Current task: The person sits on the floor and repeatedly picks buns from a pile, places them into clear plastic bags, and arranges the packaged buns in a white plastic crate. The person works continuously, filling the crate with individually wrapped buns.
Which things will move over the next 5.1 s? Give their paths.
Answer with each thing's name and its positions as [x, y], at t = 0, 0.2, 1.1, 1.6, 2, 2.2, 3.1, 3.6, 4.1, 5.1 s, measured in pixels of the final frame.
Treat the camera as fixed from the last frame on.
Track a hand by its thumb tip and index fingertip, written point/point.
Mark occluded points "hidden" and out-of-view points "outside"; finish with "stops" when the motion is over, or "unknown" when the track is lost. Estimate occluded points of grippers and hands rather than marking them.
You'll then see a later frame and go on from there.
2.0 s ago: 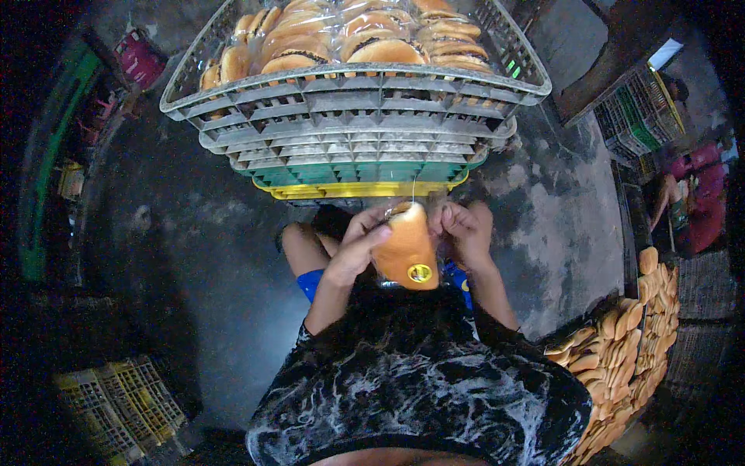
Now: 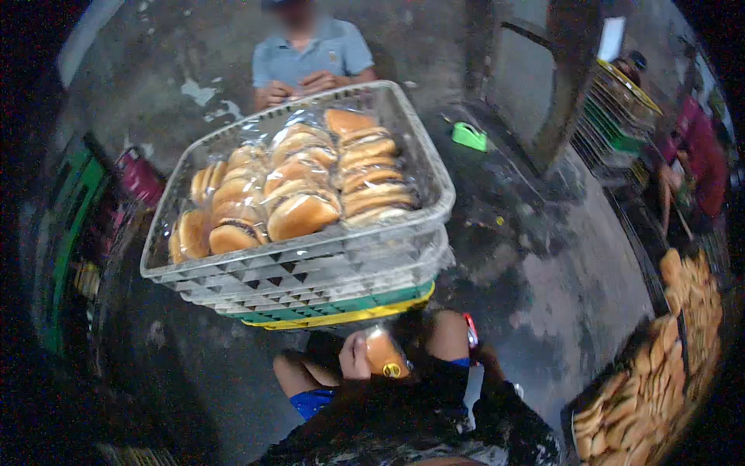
bun in clear bag: [385, 353] [378, 351] [352, 349] [274, 225] [265, 229] hidden hidden hidden hidden hidden
bun in clear bag: [303, 216] [303, 216] [303, 216] [303, 216] [267, 173] [281, 292] [348, 387] [350, 398] [371, 391] [390, 354]
left hand: [356, 343]/[361, 337] [351, 341]/[347, 337] [329, 343]/[331, 334] [281, 229]/[279, 209] [268, 233]/[272, 212] [278, 322]/[263, 273] [334, 372]/[335, 352] [328, 355]/[344, 360] [358, 371]/[347, 353] [370, 335]/[370, 332]
right hand: [475, 336]/[488, 334] [488, 345]/[498, 343] [343, 319]/[340, 317] [262, 169]/[266, 146] [293, 193]/[298, 148] [302, 295]/[316, 248] [351, 348]/[348, 348] [347, 367]/[344, 359] [364, 369]/[365, 364] [476, 336]/[488, 334]

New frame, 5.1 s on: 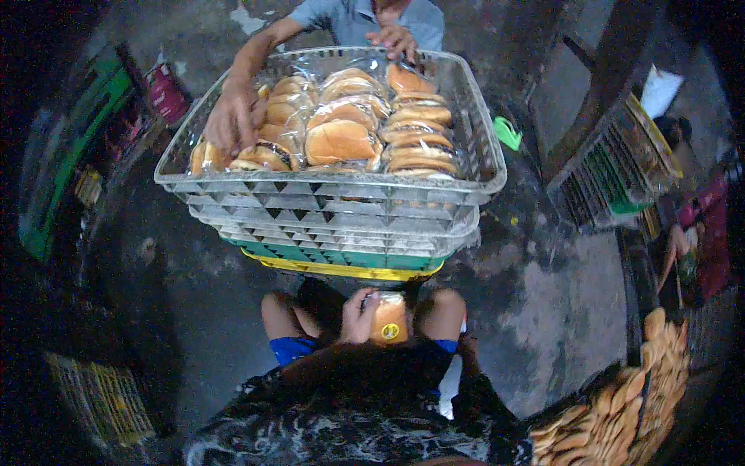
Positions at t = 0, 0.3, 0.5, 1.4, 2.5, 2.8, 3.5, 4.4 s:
bun in clear bag: [389, 319] [377, 314] [372, 309] [286, 130] [344, 156] stops
bun in clear bag: [341, 142] [341, 142] [341, 142] hidden [348, 272] [359, 337] [344, 338] [361, 361]
left hand: [377, 295]/[377, 292] [357, 290]/[362, 289] [352, 285]/[357, 283] [241, 106]/[261, 99] [328, 290]/[326, 232] [351, 344]/[354, 289] [334, 314]/[344, 309] [361, 349]/[364, 350]
right hand: [464, 330]/[475, 332] [469, 343]/[474, 343] [474, 326]/[471, 323] [354, 228]/[365, 208] [384, 267]/[395, 250] [403, 309]/[409, 307] [358, 317]/[363, 303] [376, 361]/[372, 345]

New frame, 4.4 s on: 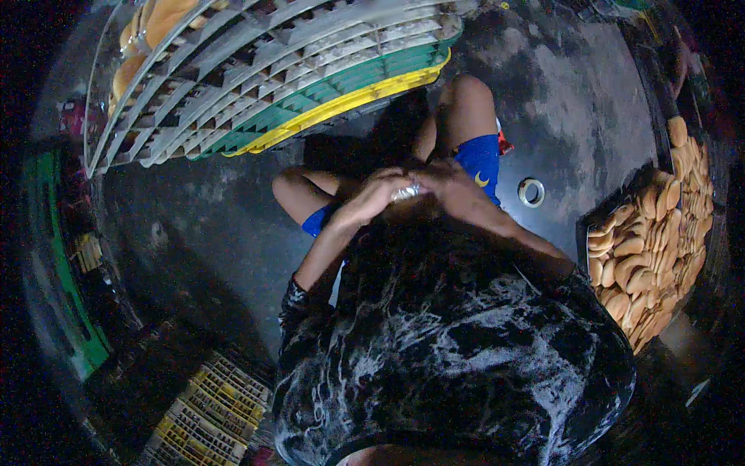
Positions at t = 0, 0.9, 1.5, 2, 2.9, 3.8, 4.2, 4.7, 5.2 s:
bun in clear bag: [407, 196] [398, 145] [400, 119] hidden outside stops
bun in clear bag: outside outside outside outside hidden [393, 170] [383, 191] [409, 177] [412, 192]
left hand: [400, 182]/[405, 182] [370, 124]/[377, 128] [394, 116]/[378, 98] unknown
right hand: [425, 188]/[412, 172] [513, 141]/[522, 143] [391, 90]/[382, 72] outside unknown

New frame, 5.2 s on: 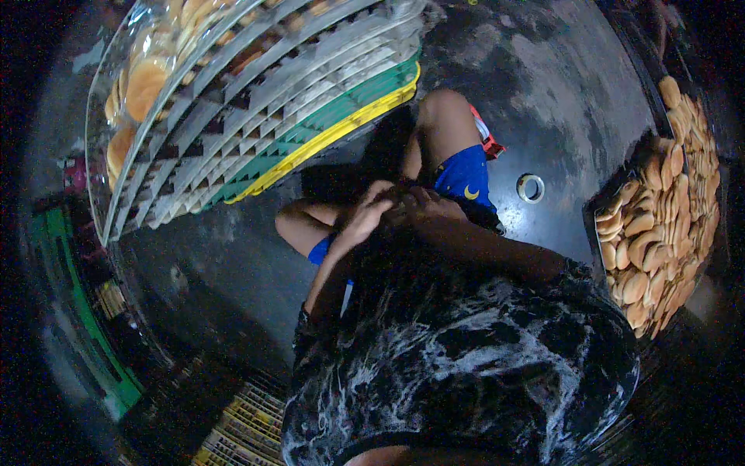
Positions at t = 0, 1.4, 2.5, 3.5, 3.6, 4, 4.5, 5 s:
bun in clear bag: [402, 216] [365, 150] [221, 9] hidden hidden hidden hidden hidden
bun in clear bag: outside outside hidden [388, 185] [393, 202] [381, 198] [408, 200] [405, 210]
left hand: [391, 198]/[398, 193] [345, 159]/[334, 147] outside [339, 202]/[337, 155] [345, 200]/[355, 158] [346, 177]/[344, 162] [360, 171]/[351, 174] [403, 199]/[404, 198]
right hand: [416, 213]/[407, 201] [353, 131]/[341, 125] outside [409, 172]/[407, 179] [403, 163]/[397, 166] [357, 165]/[354, 157] [361, 161]/[363, 149] [415, 205]/[408, 185]

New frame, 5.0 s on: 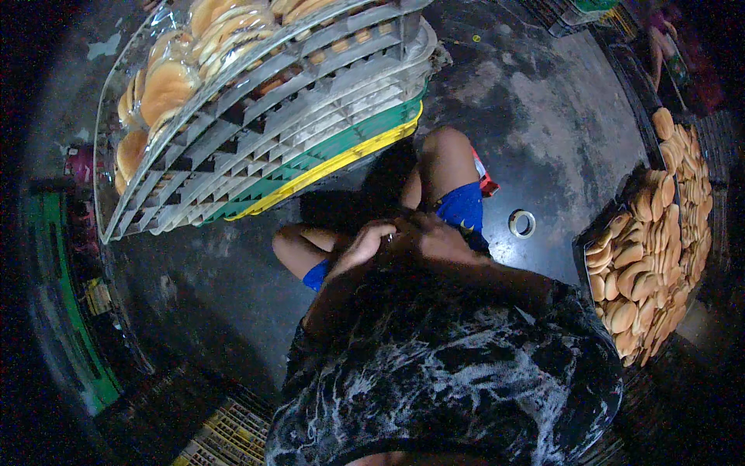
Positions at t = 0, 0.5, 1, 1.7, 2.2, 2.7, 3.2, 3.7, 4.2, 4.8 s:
bun in clear bag: [402, 242] [416, 194] [378, 200] [340, 176] outside hidden hidden hidden hidden hidden
bun in clear bag: [220, 8] [220, 8] [220, 8] [220, 8] [220, 8] outside [366, 190] [370, 233] [381, 248] [414, 248]
left hand: [401, 231]/[401, 231] [397, 179]/[386, 168] [353, 194]/[345, 184] [317, 188]/[308, 171] outside outside [361, 213]/[332, 161] [346, 240]/[341, 178] [345, 204]/[358, 199] [398, 217]/[393, 210]
right hand: [411, 238]/[406, 218] [476, 142]/[489, 139] [508, 184]/[516, 182] [325, 157]/[318, 149] [234, 15]/outside outside [407, 179]/[396, 143] [394, 187]/[381, 189] [363, 208]/[357, 193] [413, 218]/[408, 204]

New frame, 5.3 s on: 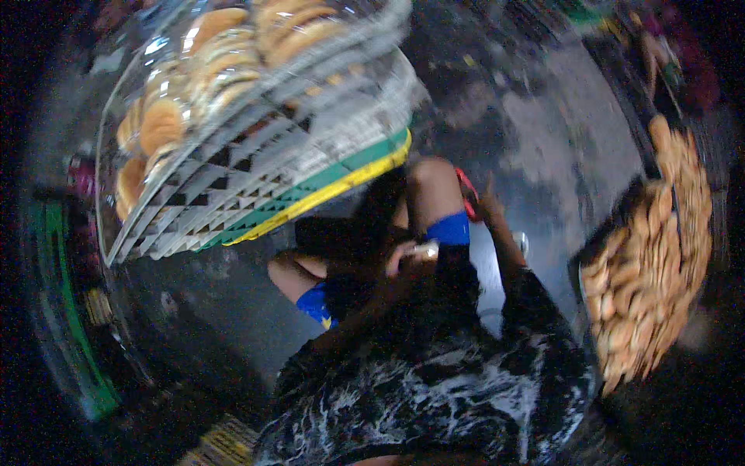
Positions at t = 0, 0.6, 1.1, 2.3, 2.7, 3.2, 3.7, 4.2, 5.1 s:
bun in clear bag: [420, 256] [371, 223] [334, 208] hidden hidden hidden hidden hidden hidden
bun in clear bag: [216, 29] [216, 29] [216, 29] hidden [319, 166] [370, 267] [365, 271] [359, 284] [399, 281]
left hand: [416, 258]/[410, 244] [346, 211]/[346, 205] [307, 212]/[303, 200] outside [314, 213]/[299, 134] [362, 284]/[359, 227] [357, 277]/[340, 214] [352, 238]/[357, 231] [392, 259]/[397, 258]
right hand: [466, 187]/[473, 180] [473, 189]/[466, 185] [317, 161]/[312, 156] outside [387, 188]/[391, 156] [401, 220]/[405, 216] [374, 223]/[364, 227] [369, 244]/[359, 233] [410, 276]/[412, 264]

